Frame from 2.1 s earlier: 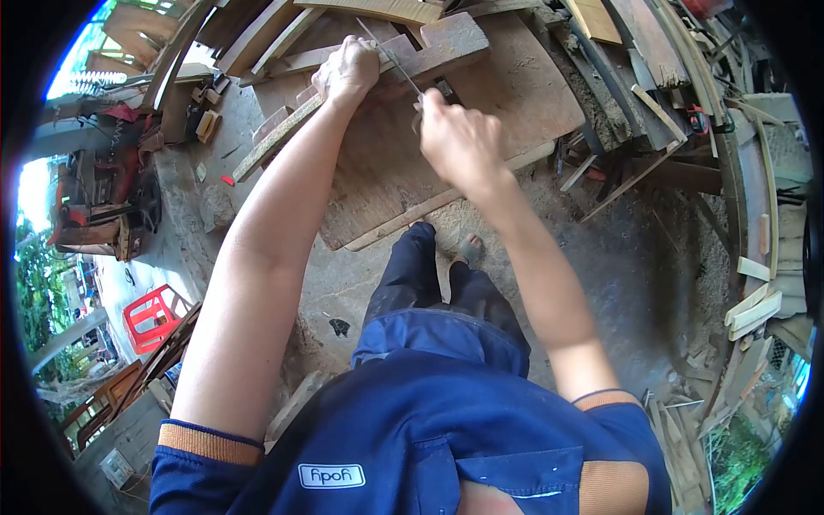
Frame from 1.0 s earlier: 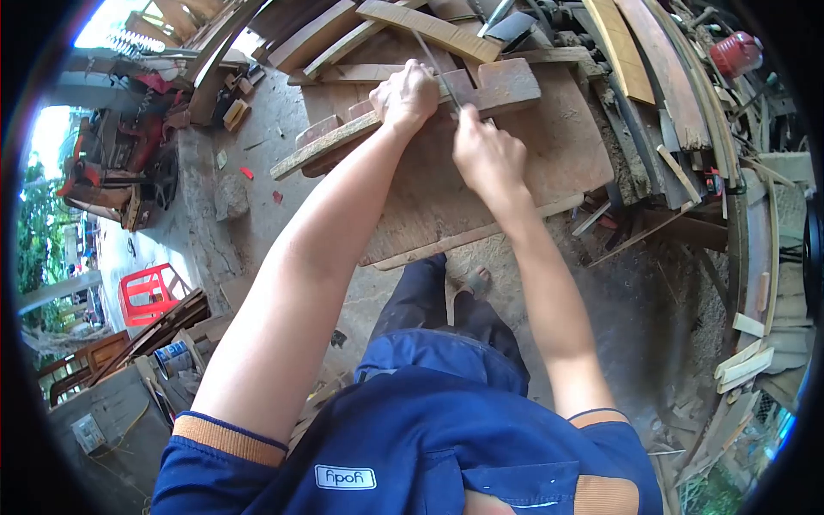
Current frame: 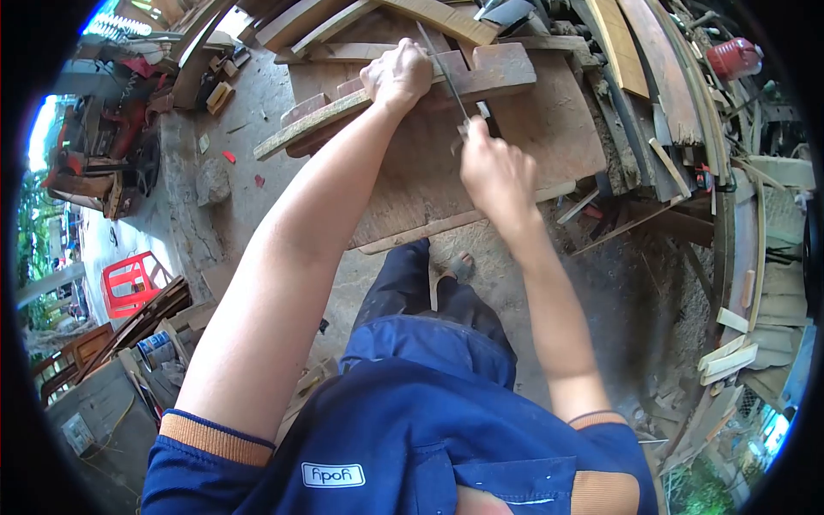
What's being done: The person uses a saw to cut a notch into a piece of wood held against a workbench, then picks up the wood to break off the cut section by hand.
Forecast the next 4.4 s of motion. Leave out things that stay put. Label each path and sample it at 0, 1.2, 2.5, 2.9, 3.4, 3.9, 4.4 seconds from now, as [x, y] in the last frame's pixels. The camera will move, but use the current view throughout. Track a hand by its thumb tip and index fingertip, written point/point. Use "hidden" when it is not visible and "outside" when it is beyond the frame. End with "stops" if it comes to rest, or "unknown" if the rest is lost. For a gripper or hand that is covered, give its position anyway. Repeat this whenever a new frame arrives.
hand saw: [453, 93] [454, 96] [454, 94] [453, 92] [450, 86] [437, 58] [436, 53]
right hand: [477, 144]/[478, 138] [476, 149]/[480, 146] [476, 152]/[480, 148] [472, 143]/[477, 138] [474, 146]/[477, 139] [462, 104]/[466, 100] [455, 97]/[459, 91]

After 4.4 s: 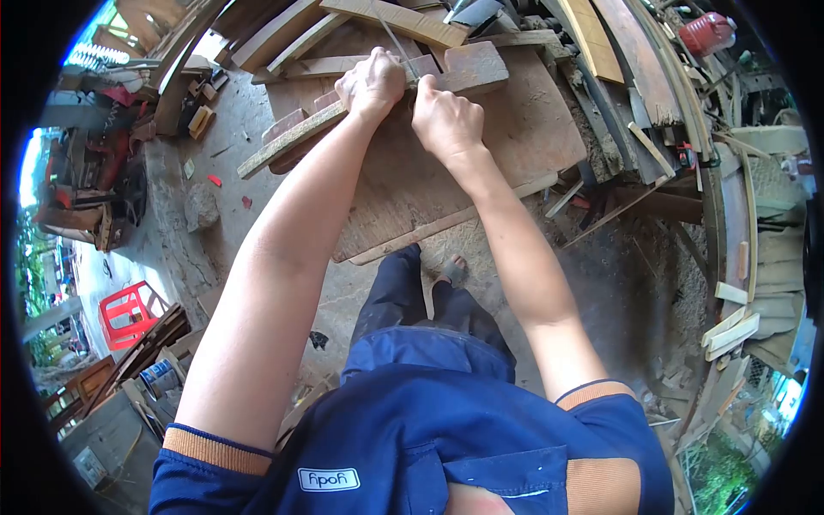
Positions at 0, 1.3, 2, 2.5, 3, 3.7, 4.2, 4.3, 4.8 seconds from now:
hand saw: [408, 61] [409, 63] [426, 97] [416, 74] [409, 63] [429, 103] [422, 90] [406, 60] [406, 59]
right hand: [430, 102]/[434, 96] [430, 100]/[433, 94] [453, 151]/[456, 144] [439, 115]/[442, 111] [432, 102]/[436, 99] [455, 158]/[458, 152] [447, 140]/[450, 135] [432, 102]/[435, 96] [430, 103]/[434, 96]

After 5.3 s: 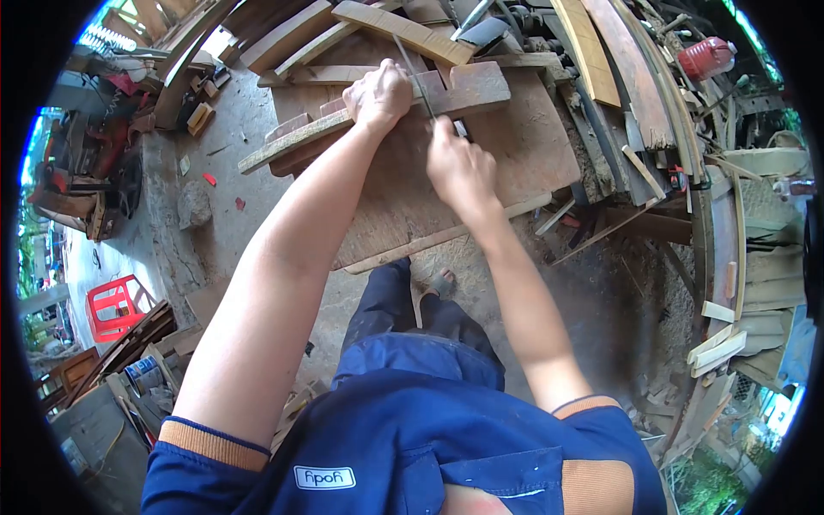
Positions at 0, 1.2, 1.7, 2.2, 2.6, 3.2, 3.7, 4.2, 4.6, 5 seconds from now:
hand saw: [422, 93] [417, 80] [416, 77] [421, 95] [418, 87] [429, 112] [424, 98] [429, 111] [418, 75] [420, 80]
right hand: [445, 144]/[449, 137] [437, 120]/[440, 116] [438, 120]/[442, 115] [442, 146]/[447, 140] [441, 132]/[446, 129] [448, 163]/[452, 156] [447, 145]/[450, 140] [448, 164]/[451, 157] [441, 120]/[444, 115] [439, 118]/[444, 114]

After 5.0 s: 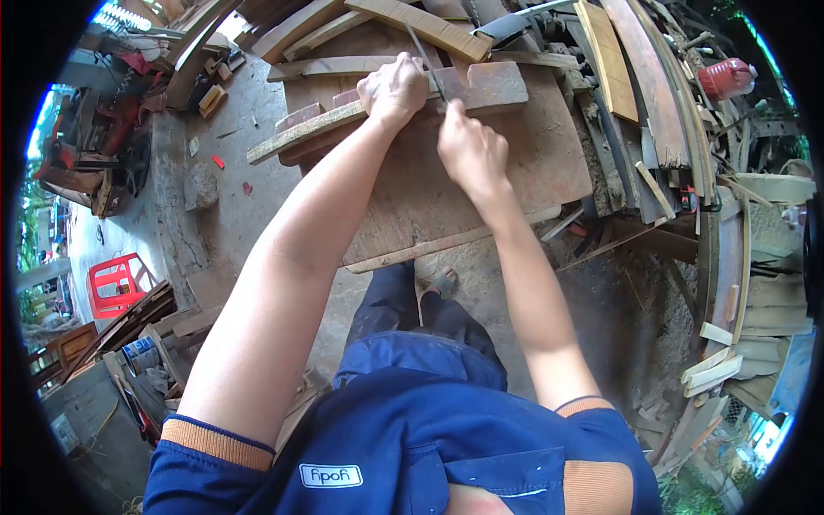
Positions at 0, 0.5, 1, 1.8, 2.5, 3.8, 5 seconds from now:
hand saw: [436, 81] [432, 71] [434, 74] [434, 77] [456, 128] [455, 129] [452, 117]
right hand: [453, 122]/[458, 118] [449, 113]/[454, 109] [453, 118]/[457, 110] [453, 120]/[458, 117] [476, 185]/[481, 181] [473, 183]/[477, 178] [471, 169]/[475, 164]

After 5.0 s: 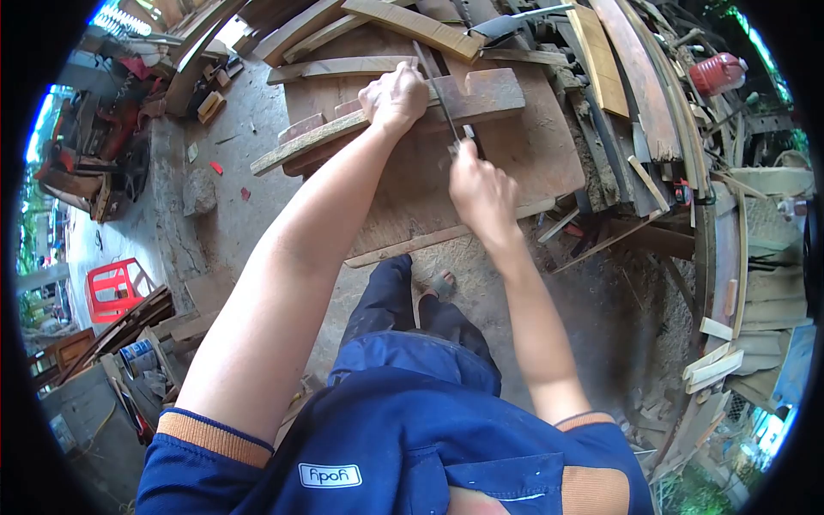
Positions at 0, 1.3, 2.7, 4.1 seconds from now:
hand saw: [445, 112] [446, 122] outside [462, 95]
left hand: [412, 70]/[408, 80] [414, 71]/[407, 80] [412, 72]/[408, 82] [369, 111]/[367, 102]
right hand: [465, 161]/[469, 157] [464, 169]/[468, 165] [471, 65]/[487, 49] [469, 151]/[481, 120]

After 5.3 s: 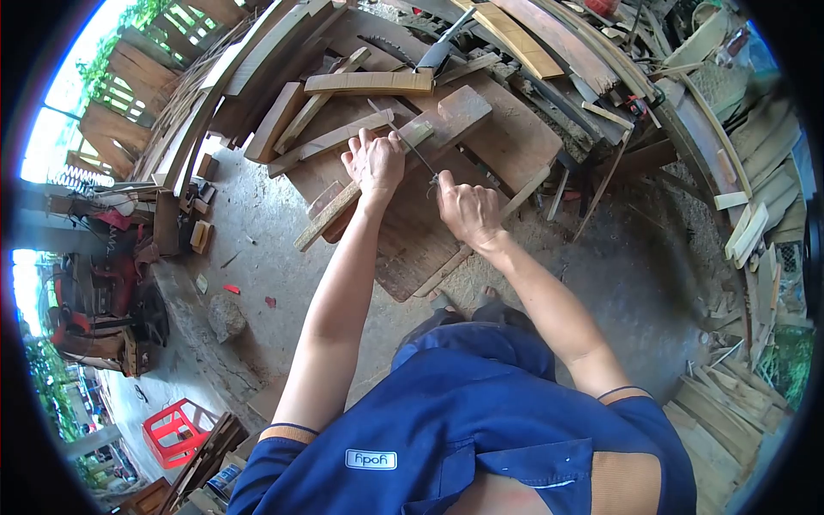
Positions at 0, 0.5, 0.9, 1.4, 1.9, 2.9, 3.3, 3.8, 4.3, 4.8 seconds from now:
hand saw: [415, 151] [416, 153] [414, 154] [399, 141] [402, 143] [410, 152] [409, 153] [398, 140] [390, 132] [411, 150]
right hand: [446, 188]/[450, 187] [445, 186]/[450, 186] [445, 188]/[448, 186] [421, 166]/[423, 164] [431, 172]/[432, 171] [442, 189]/[443, 186] [438, 185]/[439, 181] [429, 167]/[428, 164] [420, 159]/[420, 155] [442, 181]/[441, 177]

